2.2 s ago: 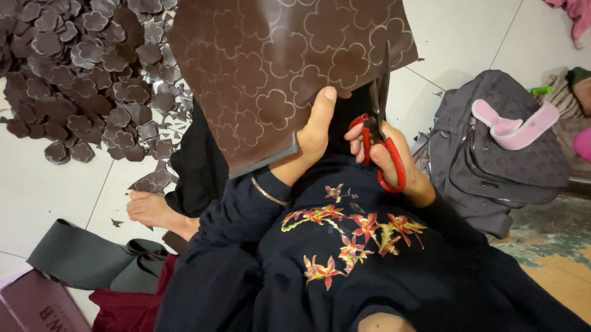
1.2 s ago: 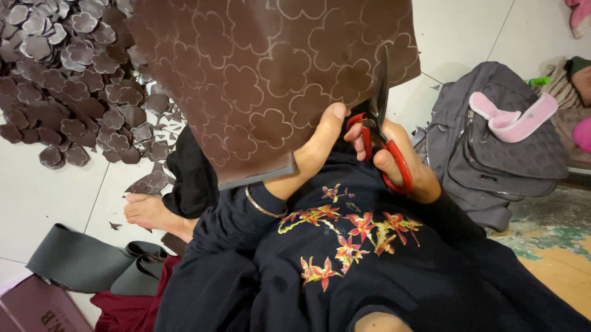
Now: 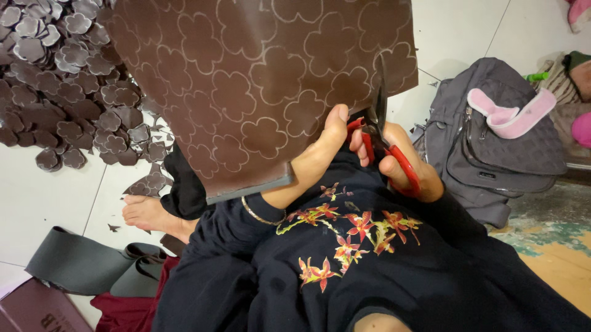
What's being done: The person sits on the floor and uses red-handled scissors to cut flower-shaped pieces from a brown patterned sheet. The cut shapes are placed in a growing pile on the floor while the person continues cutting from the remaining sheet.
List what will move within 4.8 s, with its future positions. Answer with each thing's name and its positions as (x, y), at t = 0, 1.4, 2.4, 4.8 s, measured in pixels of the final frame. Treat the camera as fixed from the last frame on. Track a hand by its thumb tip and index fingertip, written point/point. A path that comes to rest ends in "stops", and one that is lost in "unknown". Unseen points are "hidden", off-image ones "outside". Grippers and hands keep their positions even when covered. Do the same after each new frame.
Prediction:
red-handled scissors: (377, 127) (369, 135) (366, 137) (390, 92)
brown flower-patterned sheet: (263, 78) (266, 76) (260, 77) (316, 73)
left hand: (349, 108)/(353, 144) (348, 109)/(354, 128) (341, 105)/(343, 105) (297, 315)/(308, 290)
right hand: (391, 166)/(358, 146) (387, 172)/(353, 158) (384, 172)/(360, 166) (363, 101)/(356, 94)

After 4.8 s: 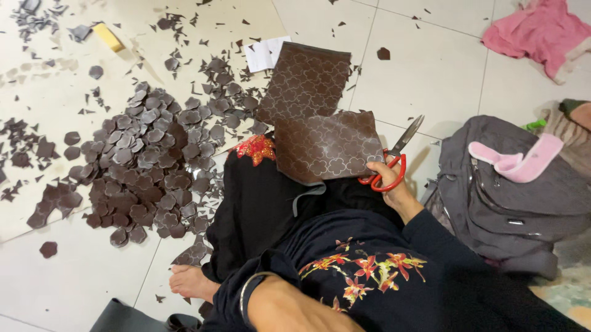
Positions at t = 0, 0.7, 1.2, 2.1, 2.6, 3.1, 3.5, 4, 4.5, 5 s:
red-handled scissors: (394, 154) (406, 111) (385, 123) (421, 79) (350, 159) (333, 150) (334, 148) (333, 154) stops
brown flower-patterned sheet: (328, 148) (325, 113) (310, 101) (331, 108) (270, 113) (274, 112) (269, 116) (270, 117) (273, 117) (278, 116)
left hand: outside (290, 138)/(309, 126) (311, 137)/(309, 125) (326, 147)/(326, 133) (294, 121)/(300, 116) (305, 125)/(307, 120) (308, 128)/(312, 125) (309, 130)/(312, 123) (311, 132)/(313, 124) (313, 133)/(314, 126)
right hand: (371, 164)/(365, 160) (373, 130)/(371, 112) (356, 127)/(364, 117) (397, 67)/(407, 63) (344, 166)/(342, 175) (330, 158)/(328, 169) (334, 155)/(335, 170) (344, 158)/(327, 175) (346, 160)/(332, 177) (352, 154)/(327, 174)

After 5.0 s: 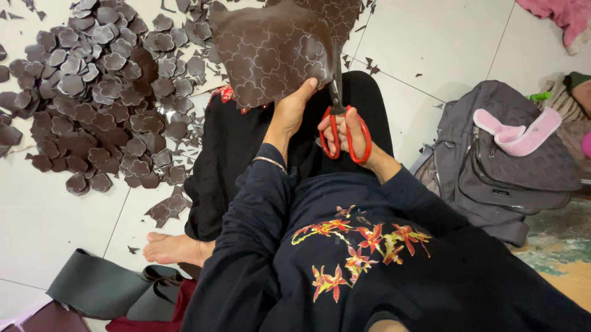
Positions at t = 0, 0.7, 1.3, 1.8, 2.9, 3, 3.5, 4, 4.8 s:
red-handled scissors: (338, 108) (342, 108) (348, 103) (354, 100) (360, 95) (361, 96) (371, 92) (409, 86) (399, 84)
brown flower-patterned sheet: (272, 53) (281, 53) (294, 56) (299, 57) (298, 57) (300, 58) (300, 55) (330, 67) (356, 80)
left hand: (313, 80)/(314, 72) (316, 85)/(317, 73) (321, 93)/(323, 82) (325, 99)/(325, 84) (321, 101)/(321, 86) (321, 101)/(322, 87) (313, 101)/(313, 80) (314, 108)/(316, 100) (331, 113)/(320, 60)
right hand: (358, 110)/(323, 130) (361, 106)/(331, 131) (370, 106)/(334, 128) (378, 101)/(338, 122) (396, 89)/(348, 118) (398, 89)/(352, 118) (392, 85)/(352, 110) (378, 95)/(383, 92) (378, 93)/(387, 94)

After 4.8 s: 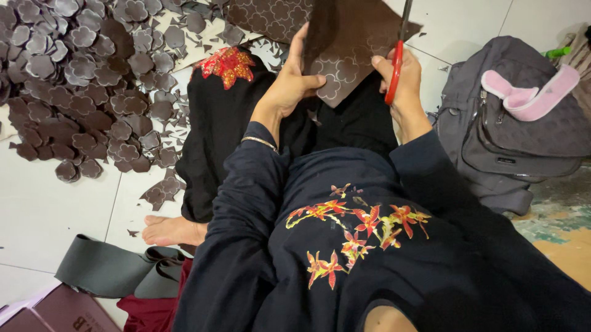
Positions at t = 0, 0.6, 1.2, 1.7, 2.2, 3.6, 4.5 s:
red-handled scissors: (399, 46) (446, 31) (444, 61) (393, 105) (382, 117) (406, 131) (407, 134)
brown flower-patterned sheet: (351, 44) (362, 59) (328, 28) (320, 28) (321, 42) (295, 64) (283, 68)
left hand: (324, 83)/(310, 22) (317, 70)/(324, 61) (300, 45)/(297, 28) (297, 42)/(294, 25) (307, 60)/(309, 44) (295, 111)/(288, 94) (297, 115)/(292, 106)
right hand: (376, 57)/(387, 58) (421, 37)/(435, 27) (430, 69)/(422, 67) (389, 120)/(382, 118) (377, 132)/(366, 129) (431, 164)/(387, 154) (435, 163)/(397, 159)

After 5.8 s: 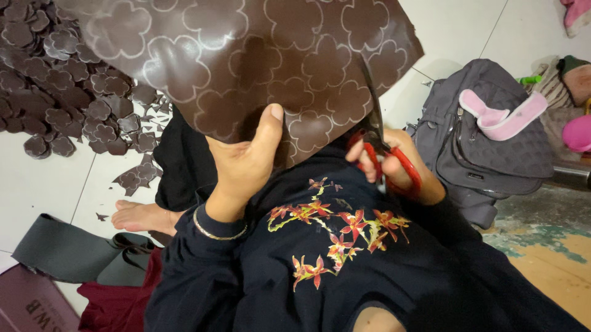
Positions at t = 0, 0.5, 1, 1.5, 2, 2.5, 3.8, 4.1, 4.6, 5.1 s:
red-handled scissors: (377, 136) (441, 75) (432, 83) (346, 123) (331, 134) (334, 134) (339, 139) (340, 140) (342, 142) (347, 143)
brown flower-patterned sheet: (268, 65) (295, 89) (312, 86) (217, 63) (221, 84) (223, 85) (227, 84) (223, 82) (223, 85) (223, 79)
left hand: (276, 112)/(267, 99) (261, 122)/(255, 68) (303, 149)/(320, 98) (291, 93)/(282, 75) (293, 90)/(294, 86) (298, 95)/(298, 92) (290, 92)/(284, 84) (291, 93)/(287, 88) stops
right hand: (395, 164)/(355, 155) (419, 114)/(394, 110) (363, 102)/(382, 94) (343, 162)/(327, 127) (332, 179)/(320, 146) (339, 179)/(329, 151) (340, 173)/(341, 158) (346, 174)/(344, 158) (353, 174)/(342, 163) (356, 169)/(355, 166)

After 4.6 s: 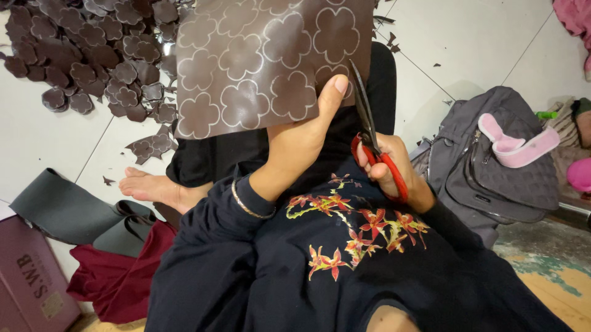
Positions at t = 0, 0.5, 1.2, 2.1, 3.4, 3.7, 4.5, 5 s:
red-handled scissors: (370, 141) (375, 143) (414, 152) (406, 159) (395, 162) (395, 165) (394, 166) (392, 159)
brown flower-patterned sheet: (272, 63) (273, 57) (269, 41) (307, 53) (346, 79) (344, 82) (343, 76) (332, 73)
left hand: (341, 83)/(336, 75) (338, 84)/(333, 78) (311, 80)/(309, 72) (337, 102)/(336, 92) (362, 143)/(365, 119) (362, 145)/(368, 111) (362, 146)/(367, 119) (357, 130)/(361, 97)
right hand: (380, 173)/(363, 163) (383, 168)/(375, 168) (424, 181)/(406, 172) (420, 191)/(399, 178) (436, 192)/(382, 186) (437, 196)/(380, 186) (439, 197)/(387, 194) (437, 195)/(383, 188)

